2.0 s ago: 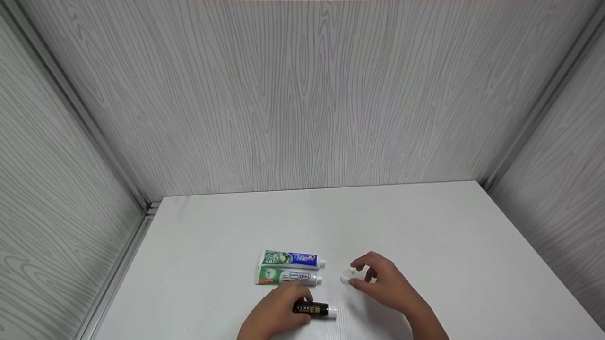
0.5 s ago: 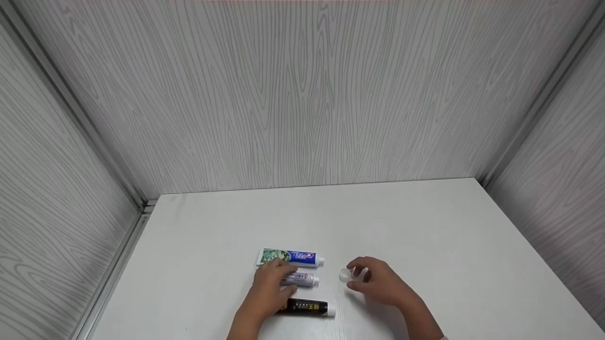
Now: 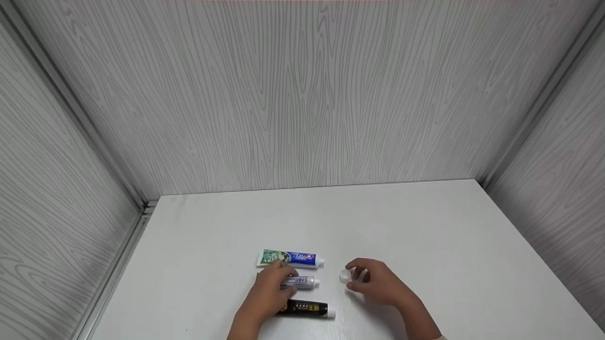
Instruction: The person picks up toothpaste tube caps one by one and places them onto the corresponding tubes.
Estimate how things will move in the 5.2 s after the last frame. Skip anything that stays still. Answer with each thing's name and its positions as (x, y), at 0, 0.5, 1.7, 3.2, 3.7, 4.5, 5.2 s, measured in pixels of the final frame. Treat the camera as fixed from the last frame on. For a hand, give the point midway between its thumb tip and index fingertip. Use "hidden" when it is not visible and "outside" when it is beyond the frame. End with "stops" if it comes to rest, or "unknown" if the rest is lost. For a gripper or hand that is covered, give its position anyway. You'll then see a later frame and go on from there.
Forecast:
white and green toothpaste tube: (291, 281) (291, 284) (293, 279) (302, 284) stops
left hand: (295, 279) (296, 281) (300, 274) (309, 280) stops

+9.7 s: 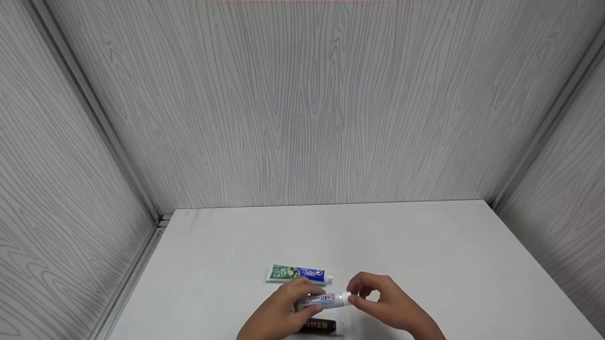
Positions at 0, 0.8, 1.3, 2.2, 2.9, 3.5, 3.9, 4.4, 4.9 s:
wide white cap: (347, 298) (347, 298) (347, 299) (348, 300) (347, 299) (347, 300) (346, 299) (342, 303) (337, 305)
right hand: (343, 289) (343, 291) (342, 294) (342, 296) (339, 295) (340, 296) (340, 294) (352, 282) (361, 280)

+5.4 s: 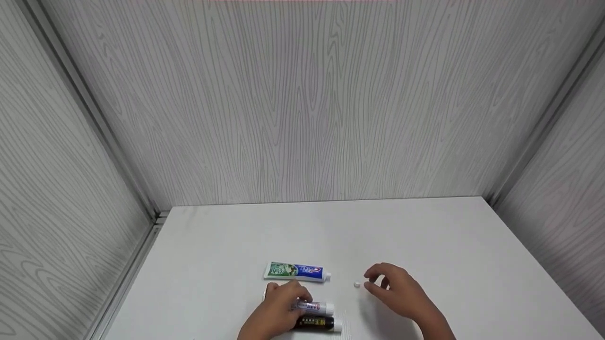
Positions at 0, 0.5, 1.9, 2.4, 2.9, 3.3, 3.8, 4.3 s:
white and green toothpaste tube: (301, 307) (308, 310) (305, 329) stops
blue and green toothpaste tube: (296, 272) (296, 272) (298, 273) (300, 275) (304, 277) (308, 282) (312, 289) (315, 295)
left hand: (304, 302) (304, 302) (299, 266) (300, 271) (305, 274) (312, 279) (319, 283) (319, 288)
right hand: (359, 276) (360, 276) (348, 279) (350, 283) (350, 274) (353, 278) (348, 280) (349, 287)

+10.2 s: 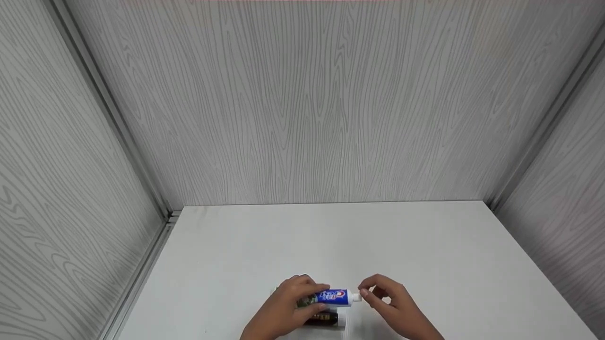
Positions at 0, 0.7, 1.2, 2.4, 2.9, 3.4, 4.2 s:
blue and green toothpaste tube: (320, 297) (320, 299) (320, 299) (319, 299) (319, 298) (310, 288) (305, 282)
small white cap: (356, 297) (357, 299) (354, 299) (355, 299) (354, 299) (345, 289) (336, 283)
left hand: (327, 292) (327, 294) (326, 293) (326, 294) (325, 293) (316, 284) (308, 276)

